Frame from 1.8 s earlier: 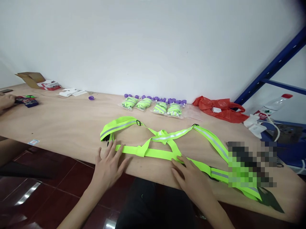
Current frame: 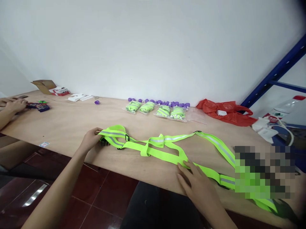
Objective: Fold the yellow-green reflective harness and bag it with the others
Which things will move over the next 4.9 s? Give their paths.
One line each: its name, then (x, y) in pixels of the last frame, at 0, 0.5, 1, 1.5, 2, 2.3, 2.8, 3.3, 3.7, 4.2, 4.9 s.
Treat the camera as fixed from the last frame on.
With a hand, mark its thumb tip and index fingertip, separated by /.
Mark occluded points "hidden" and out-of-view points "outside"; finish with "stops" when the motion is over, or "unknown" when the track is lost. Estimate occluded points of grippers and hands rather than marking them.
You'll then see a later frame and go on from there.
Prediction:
left hand: (105, 134)/(105, 132) (105, 138)/(114, 130) (112, 138)/(113, 135) (110, 134)/(114, 132) (114, 132)/(114, 133) (117, 134)/(115, 133) (114, 132)/(113, 130) (113, 127)/(108, 127) (114, 130)/(110, 129) (115, 128)/(110, 127) (112, 130)/(110, 127)
right hand: (181, 173)/(178, 166) (181, 174)/(178, 166) (181, 174)/(178, 166) (150, 162)/(147, 164) (108, 146)/(117, 138) (112, 145)/(118, 138) (113, 146)/(118, 138) (116, 147)/(119, 142) (115, 141)/(120, 137) (118, 144)/(117, 144) (126, 136)/(126, 139)

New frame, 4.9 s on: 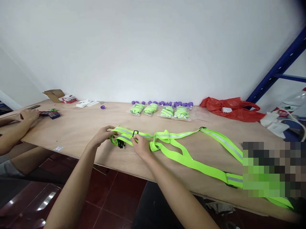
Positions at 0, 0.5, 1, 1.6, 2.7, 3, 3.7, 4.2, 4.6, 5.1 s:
yellow-green reflective harness: (165, 136) (165, 136) (166, 136) (166, 137) (166, 141) (167, 145) (172, 143) (171, 143) (175, 144) (172, 144)
left hand: (119, 132)/(117, 129) (122, 143)/(120, 144) (111, 137)/(110, 135) (132, 148)/(133, 142) (145, 151)/(150, 149) (143, 149)/(146, 150) (150, 150)/(154, 145) (151, 151)/(153, 154) (150, 150)/(153, 154) (154, 157)/(159, 152)
right hand: (132, 138)/(132, 141) (133, 136)/(132, 140) (132, 141)/(131, 141) (210, 179)/(207, 171) (150, 145)/(152, 143) (162, 150)/(165, 152) (167, 161)/(168, 161) (168, 153)/(169, 156) (173, 167)/(176, 171) (184, 148)/(174, 138)

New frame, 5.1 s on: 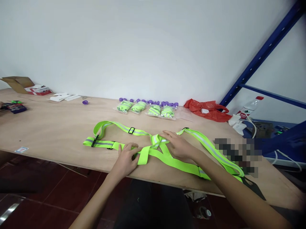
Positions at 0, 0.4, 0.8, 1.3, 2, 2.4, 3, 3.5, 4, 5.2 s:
yellow-green reflective harness: (158, 141) (154, 136) (160, 131) (156, 137) (159, 137) (159, 135) (154, 125) (151, 124) (154, 133) (154, 136)
left hand: (140, 154)/(145, 149) (141, 158)/(146, 155) (138, 159)/(147, 147) (137, 152)/(144, 144) (154, 141)/(155, 137) (154, 130)/(153, 133) (160, 115)/(155, 117) (149, 115)/(151, 115) (144, 138)/(136, 140) (141, 143)/(139, 143)
right hand: (168, 145)/(160, 135) (158, 131)/(156, 134) (166, 124)/(164, 125) (179, 130)/(177, 130) (200, 140)/(195, 138) (202, 156)/(197, 151) (192, 181)/(183, 169) (195, 179)/(188, 170) (187, 169)/(184, 166) (157, 151)/(158, 153)

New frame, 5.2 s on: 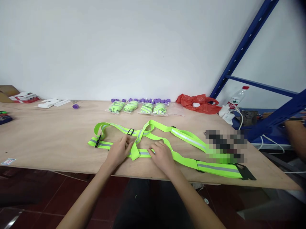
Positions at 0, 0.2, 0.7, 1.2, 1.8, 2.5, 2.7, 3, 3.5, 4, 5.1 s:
yellow-green reflective harness: (145, 134) (145, 133) (148, 132) (147, 132) (148, 133) (150, 121) (150, 123) (152, 131) (157, 106) (155, 118) (142, 141)
left hand: (132, 142)/(131, 142) (130, 150)/(130, 151) (129, 160)/(134, 154) (125, 157)/(130, 153) (146, 130)/(145, 126) (148, 102)/(146, 102) (150, 104)/(151, 104) (153, 114)/(156, 109) (150, 60)/(148, 58) (155, 48)/(157, 36) (142, 97)/(146, 88)
right hand: (149, 148)/(150, 151) (151, 149)/(148, 144) (139, 153)/(139, 155) (152, 143)/(150, 144) (223, 157)/(225, 153) (215, 160)/(212, 152) (188, 141)/(188, 130) (152, 112)/(153, 113) (183, 57)/(179, 55) (199, 85)/(205, 79) (159, 137)/(155, 136)

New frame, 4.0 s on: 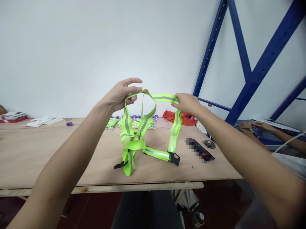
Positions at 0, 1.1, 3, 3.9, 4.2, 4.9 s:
yellow-green reflective harness: (144, 127) (135, 145) (145, 108) (148, 124) (141, 127) (140, 138)
left hand: (141, 90)/(142, 83) (135, 113)/(137, 107) (97, 64)/(101, 71) (110, 110)/(111, 111) (104, 108)/(103, 114) (125, 121)/(125, 122)
right hand: (173, 105)/(176, 101) (149, 144)/(146, 143) (194, 95)/(195, 98) (189, 108)/(198, 109) (183, 115)/(191, 115) (162, 133)/(163, 133)

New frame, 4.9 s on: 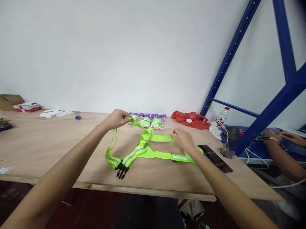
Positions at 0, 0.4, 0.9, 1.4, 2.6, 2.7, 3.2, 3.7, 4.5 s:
yellow-green reflective harness: (147, 140) (147, 138) (160, 137) (167, 133) (162, 156) (160, 156) (165, 158) (161, 144) (164, 129)
left hand: (134, 120)/(134, 121) (139, 114)/(139, 115) (130, 116)/(131, 118) (142, 141)/(144, 123) (140, 131)/(139, 135) (138, 134)/(137, 137) (166, 158)/(163, 149) (158, 119)/(155, 123) (141, 96)/(146, 87)
right hand: (172, 136)/(173, 136) (150, 151)/(144, 147) (173, 126)/(168, 127) (183, 99)/(166, 111) (171, 144)/(172, 145) (174, 139)/(172, 137) (170, 149)/(164, 143) (172, 140)/(171, 124) (195, 99)/(203, 106)

